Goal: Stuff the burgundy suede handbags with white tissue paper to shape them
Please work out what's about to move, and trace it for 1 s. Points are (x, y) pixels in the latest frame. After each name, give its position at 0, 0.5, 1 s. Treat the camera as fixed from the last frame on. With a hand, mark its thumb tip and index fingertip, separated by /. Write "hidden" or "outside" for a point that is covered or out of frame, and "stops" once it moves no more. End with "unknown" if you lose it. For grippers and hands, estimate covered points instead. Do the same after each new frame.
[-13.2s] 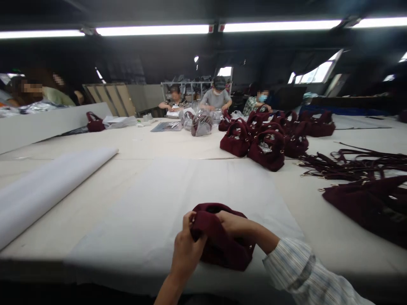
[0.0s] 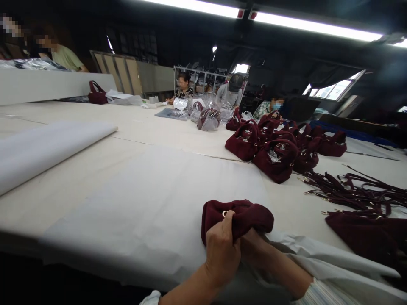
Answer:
left hand: (228, 231)/(231, 209) (226, 231)/(222, 205) (232, 222)/(224, 205)

